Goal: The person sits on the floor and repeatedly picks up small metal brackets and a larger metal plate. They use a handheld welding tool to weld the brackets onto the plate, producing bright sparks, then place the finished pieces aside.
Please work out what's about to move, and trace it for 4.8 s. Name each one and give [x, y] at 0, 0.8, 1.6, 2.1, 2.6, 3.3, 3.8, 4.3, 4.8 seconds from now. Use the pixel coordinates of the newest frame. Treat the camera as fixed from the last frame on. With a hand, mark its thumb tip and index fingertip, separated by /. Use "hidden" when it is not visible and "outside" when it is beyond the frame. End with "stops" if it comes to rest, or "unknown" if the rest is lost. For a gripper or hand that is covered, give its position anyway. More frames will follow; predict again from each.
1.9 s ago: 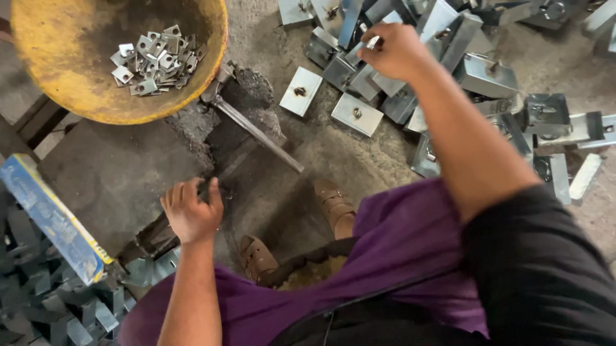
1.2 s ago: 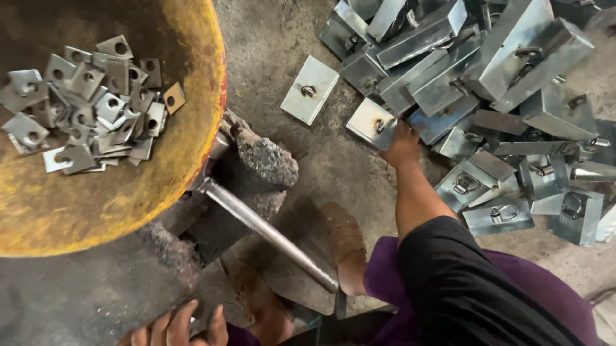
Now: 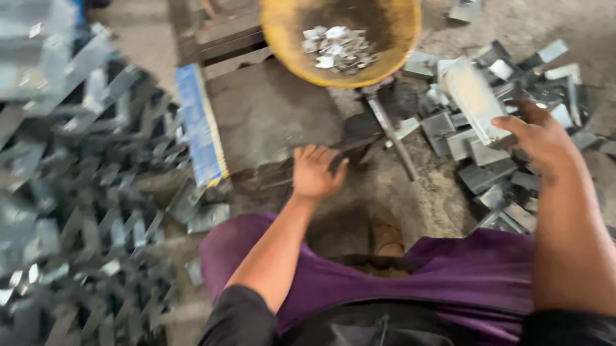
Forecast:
galvanized metal box with centre ring: [475, 101] [309, 124] [312, 114] stops
small metal bracket with hole: hidden hidden hidden [362, 17] [377, 13] [339, 128] [346, 151] [322, 156] [300, 151]
left hand: [346, 161]/[337, 155] [358, 195]/[353, 181] [360, 188]/[356, 169] [365, 186]/[360, 166] [358, 158]/[355, 150] [332, 130]/[339, 138] [343, 155]/[338, 155] [313, 162]/[314, 165] [300, 157]/[303, 159]
right hand: [495, 122]/[506, 106] [344, 139]/[321, 95] [349, 37]/[328, 28] [358, 28]/[361, 5] [373, 23]/[378, 5] [341, 132]/[332, 124] [469, 158]/[476, 125] [578, 256]/[580, 234] [591, 219]/[591, 199]

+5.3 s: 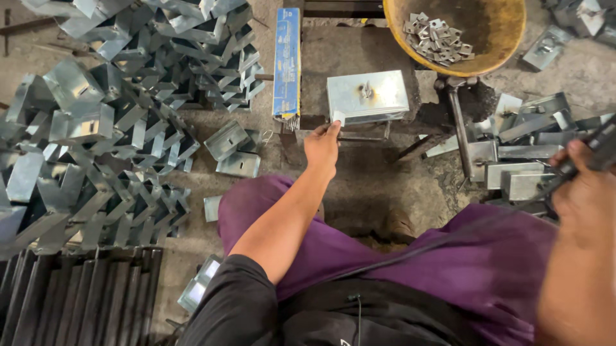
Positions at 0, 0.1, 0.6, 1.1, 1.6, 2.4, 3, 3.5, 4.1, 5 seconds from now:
black welding electrode holder with cable: [589, 157] [575, 117] [425, 138] [402, 141] [396, 142] [391, 141] [392, 143] [398, 144] [389, 144] [338, 165]
left hand: [338, 123]/[340, 127] [337, 122]/[340, 129] [335, 122]/[338, 126] [335, 122]/[339, 125] [337, 122]/[340, 126] [335, 122]/[338, 125] [336, 123]/[339, 127] [336, 121]/[341, 127] [343, 129]/[345, 139] [366, 200]/[370, 193]
right hand: [566, 142]/[586, 134] [548, 112]/[571, 106] [395, 155]/[419, 131] [380, 165]/[406, 132] [375, 167]/[401, 134] [373, 165]/[391, 132] [369, 167]/[394, 134] [374, 163]/[396, 133] [384, 159]/[397, 126] [347, 180]/[343, 158]

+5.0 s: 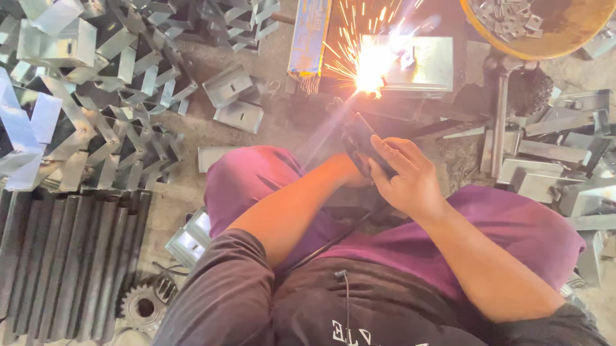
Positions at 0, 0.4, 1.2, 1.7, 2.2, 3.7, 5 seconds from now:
galvanized metal box with centre ring: [407, 63] [407, 63] [407, 63] [407, 63] [398, 73] [379, 77] [389, 45]
small metal bracket with hole: [369, 84] [369, 84] [369, 84] [369, 84] [354, 95] [398, 42] [418, 8]
black welding electrode holder with cable: [366, 144] [367, 143] [369, 141] [551, 86] outside [613, 142] outside
left hand: [379, 178]/[385, 171] [394, 165]/[400, 155] [404, 153]/[410, 139] [401, 175]/[408, 158] [452, 81]/[454, 56] [343, 113]/[367, 24] [479, 34]/[484, 26]
right hand: [372, 162]/[373, 138] [370, 163]/[373, 138] [369, 162]/[377, 133] [562, 110]/[577, 70] outside/[607, 124] outside/[601, 143] outside

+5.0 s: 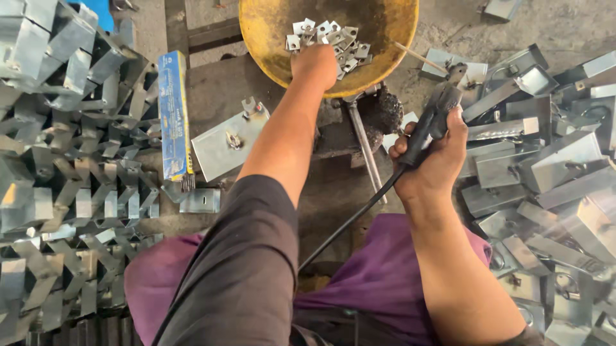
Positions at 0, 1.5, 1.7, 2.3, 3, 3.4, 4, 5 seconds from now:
small metal bracket with hole: hidden [143, 195] [132, 193] [118, 195] [131, 189] hidden hidden [125, 183]
black welding electrode holder with cable: [433, 120] [285, 155] [267, 156] [261, 158] [261, 158] [263, 158] [258, 163] [251, 156]
left hand: [323, 68]/[326, 59] [231, 160]/[236, 162] [232, 156]/[235, 164] [232, 154]/[234, 164] [234, 154]/[238, 157] [237, 153]/[242, 158] [237, 155]/[239, 161] [253, 160]/[259, 163]
right hand: [462, 111]/[429, 120] [273, 178]/[281, 141] [260, 183]/[263, 142] [256, 184]/[256, 142] [255, 184]/[256, 142] [259, 185]/[261, 140] [255, 188]/[251, 151] [257, 175]/[249, 143]

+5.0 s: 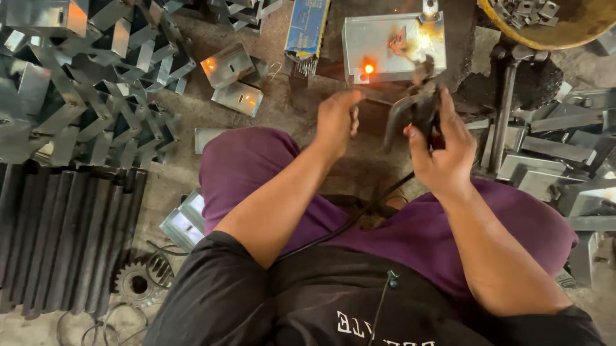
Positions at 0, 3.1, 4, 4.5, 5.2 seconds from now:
galvanized metal box with centre ring: [395, 47] [395, 47] [395, 47] [395, 47] [401, 36]
small metal bracket with hole: [362, 76] [362, 76] [362, 76] [362, 76] [354, 45]
black welding electrode holder with cable: [424, 106] [379, 113] [440, 99] [603, 212] [544, 300]
right hand: [410, 128]/[436, 91] [377, 141]/[384, 117] [432, 115]/[468, 88] [615, 204]/[577, 184] [529, 282]/[508, 276]

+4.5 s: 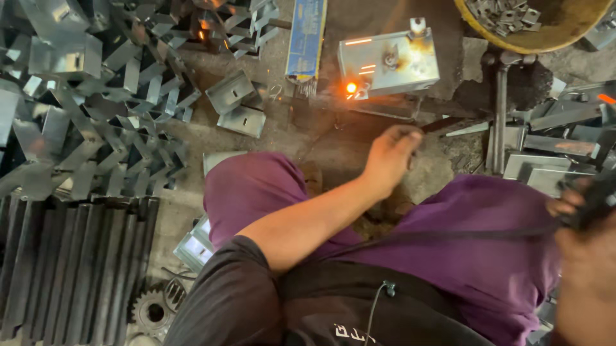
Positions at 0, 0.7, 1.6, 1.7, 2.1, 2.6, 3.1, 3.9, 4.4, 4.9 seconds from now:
galvanized metal box with centre ring: [389, 63] [366, 62] [605, 67] outside hidden hidden hidden hidden hidden hidden
small metal bracket with hole: [418, 26] [396, 38] hidden hidden hidden hidden hidden hidden hidden hidden
small metal bracket with hole: [361, 93] [331, 74] hidden hidden hidden hidden hidden hidden hidden hidden
black welding electrode holder with cable: [592, 200] [565, 301] [553, 304] [547, 298] [552, 323] [569, 294] stops
galvanized metal box with centre ring: hidden hidden hidden hidden hidden [510, 272] [500, 301] [543, 288] [516, 99] [369, 47]
left hand: [417, 135]/[421, 135] [354, 76]/[353, 79] [562, 45]/[554, 49] outside [437, 80]/[434, 71] [332, 89]/[330, 76] [338, 84]/[332, 77] [357, 86]/[349, 78] [365, 104]/[356, 89] [336, 99]/[327, 83]
right hand: outside/[577, 178] [555, 287]/[533, 282] [512, 310]/[500, 308] [511, 314]/[500, 311] [512, 319]/[503, 316] [554, 315]/[543, 312] [509, 295]/[518, 296] [567, 304]/[592, 308] [570, 116]/[577, 112] [431, 56]/[455, 30]

